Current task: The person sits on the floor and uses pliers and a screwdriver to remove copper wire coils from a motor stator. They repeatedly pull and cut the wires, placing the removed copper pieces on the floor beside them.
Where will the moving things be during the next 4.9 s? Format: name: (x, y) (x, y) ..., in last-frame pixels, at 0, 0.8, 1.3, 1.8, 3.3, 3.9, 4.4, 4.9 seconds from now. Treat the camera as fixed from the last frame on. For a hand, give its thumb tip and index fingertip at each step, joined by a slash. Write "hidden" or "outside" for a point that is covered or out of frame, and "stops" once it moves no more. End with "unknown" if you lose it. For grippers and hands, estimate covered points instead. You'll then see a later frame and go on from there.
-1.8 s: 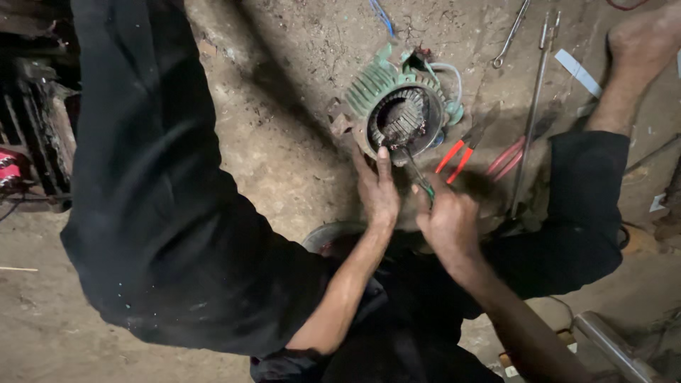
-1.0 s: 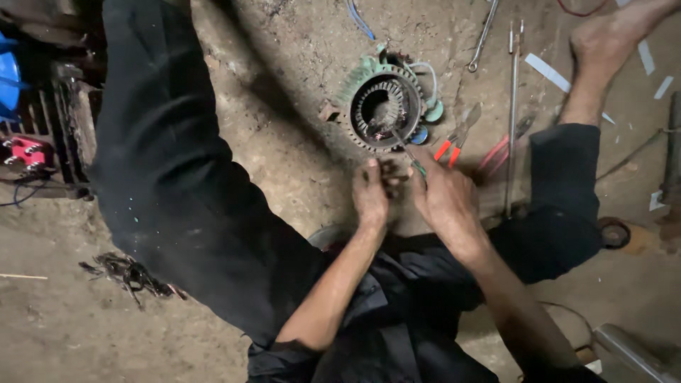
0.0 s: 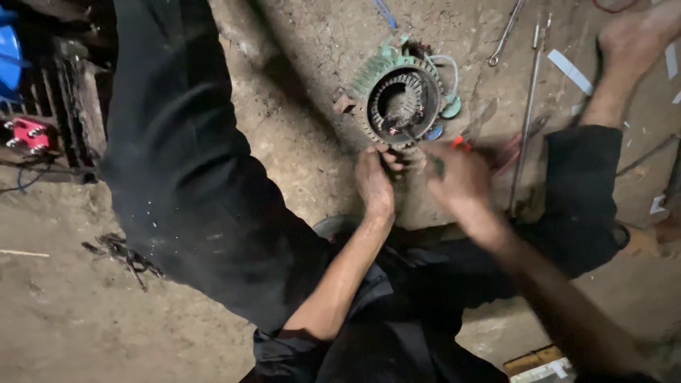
green-handled screwdriver: (431, 159) (438, 160) (435, 148) (431, 134) (429, 138) (425, 134) (415, 160) (424, 167)
faded red-handled pliers: (517, 146) (517, 146) (517, 146) (517, 146) (466, 167) (484, 161) stops
left hand: (369, 150)/(386, 149) (369, 144)/(372, 138) (432, 147)/(431, 117) (422, 141)/(447, 117) (423, 149)/(437, 128) (373, 159)/(363, 151) (376, 128)/(350, 112) (372, 130)/(347, 116)
right hand: (430, 169)/(425, 147) (438, 166)/(439, 145) (424, 61)/(463, 31) (490, 146)/(507, 151) (463, 196)/(485, 175) (520, 125)/(530, 104) (414, 167)/(421, 165) (421, 179)/(431, 159)

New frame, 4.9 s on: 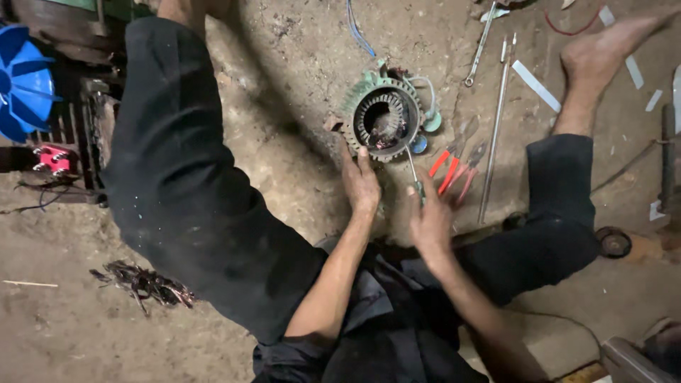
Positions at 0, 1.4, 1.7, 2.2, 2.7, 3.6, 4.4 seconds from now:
green-handled screwdriver: (416, 181) (411, 185) (413, 178) (401, 172) (403, 175) (392, 111) (416, 211)
left hand: (364, 148)/(341, 138) (373, 146)/(343, 135) (374, 145)/(344, 136) (375, 146)/(343, 135) (373, 147)/(342, 135) (376, 146)/(344, 136) (369, 161)/(365, 164)
right hand: (412, 191)/(420, 173) (408, 191)/(412, 179) (409, 182)/(413, 170) (394, 180)/(400, 164) (389, 173)/(394, 162) (383, 112)/(392, 97) (436, 169)/(472, 166)

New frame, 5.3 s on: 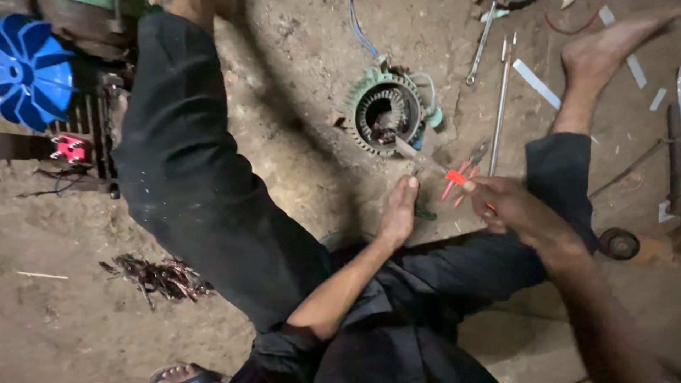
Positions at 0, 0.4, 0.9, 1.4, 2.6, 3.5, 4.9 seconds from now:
orange-handled metal snips: (445, 171) (416, 163) (409, 144) (406, 143) (396, 121) (403, 131) (404, 143)
left hand: (411, 179)/(417, 183) (407, 168)/(422, 187) (400, 148)/(423, 157) (395, 150)/(407, 163) (378, 154)/(405, 142) (395, 107)/(421, 115) (396, 125)/(424, 143)
right hand: (470, 188)/(465, 205) (443, 161)/(440, 180) (429, 131)/(434, 149) (424, 136)/(443, 149) (418, 141)/(429, 152) (417, 173)/(423, 181) (409, 153)/(408, 156)

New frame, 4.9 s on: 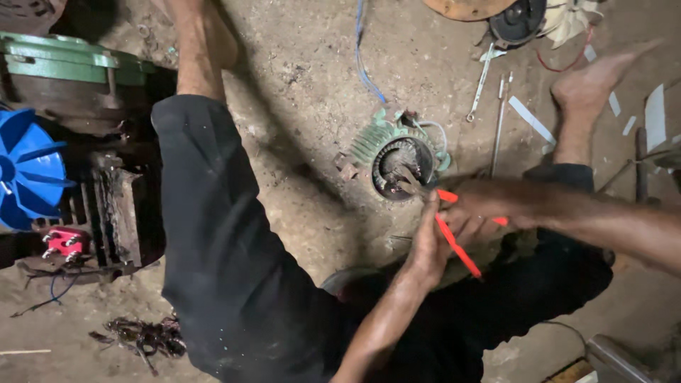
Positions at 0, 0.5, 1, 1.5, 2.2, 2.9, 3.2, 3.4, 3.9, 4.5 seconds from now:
left hand: (430, 188)/(455, 200) (435, 202)/(463, 206) (439, 191)/(468, 205) (443, 181)/(452, 186) (457, 202)/(452, 187) (430, 189)/(452, 191) (425, 196)/(452, 192) (423, 193)/(455, 190) (417, 192)/(448, 192) (419, 197)/(456, 198)
right hand: (446, 217)/(438, 213) (460, 228)/(466, 235) (442, 242)/(434, 222) (444, 228)/(458, 228) (441, 239)/(443, 233) (463, 229)/(462, 214) (474, 224)/(472, 220) (470, 223)/(472, 223) (456, 230)/(459, 231) (461, 241)/(463, 233)

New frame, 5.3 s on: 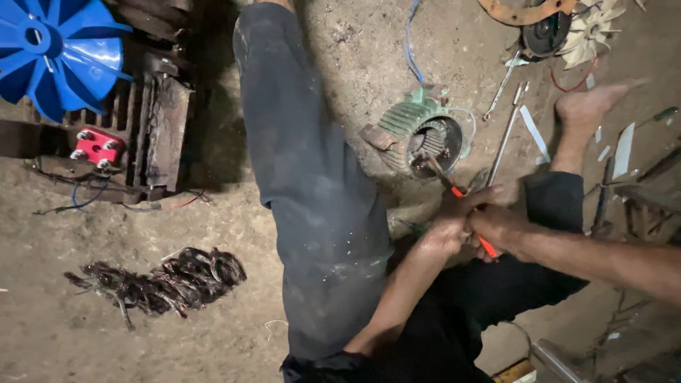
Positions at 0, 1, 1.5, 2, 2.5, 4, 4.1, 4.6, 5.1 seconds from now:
left hand: (497, 189)/(489, 216) (444, 182)/(467, 186) (448, 183)/(472, 191) (454, 189)/(463, 202) (448, 181)/(473, 203) (452, 172)/(478, 201) (448, 175)/(473, 203) (456, 178)/(481, 182) (458, 176)/(472, 183)
right hand: (466, 224)/(468, 234) (473, 219)/(486, 216) (467, 215)/(479, 223) (477, 196)/(478, 209) (490, 189)/(492, 198) (470, 201)/(473, 222) (467, 198)/(469, 223) (451, 216)/(458, 234) (479, 193)/(467, 204)

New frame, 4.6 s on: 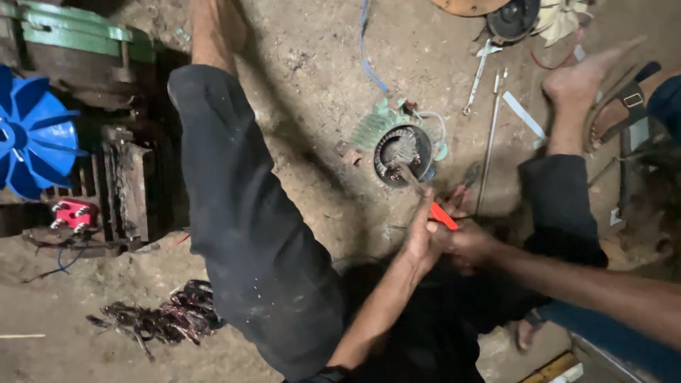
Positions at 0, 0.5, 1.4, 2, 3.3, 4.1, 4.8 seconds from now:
orange-handled metal snips: (433, 207) (430, 197) (432, 203) (433, 204) (479, 176) stops
left hand: (425, 191)/(456, 189) (427, 189)/(445, 193) (431, 192)/(441, 193) (431, 181)/(452, 197) (415, 173)/(408, 162) (415, 178)/(408, 165) (358, 209)/(353, 196)
right hand: (434, 226)/(445, 243) (447, 205)/(440, 216) (435, 220)/(424, 211) (434, 221)/(434, 234) (418, 174)/(424, 149) (417, 172)/(417, 162) (439, 198)/(444, 199)

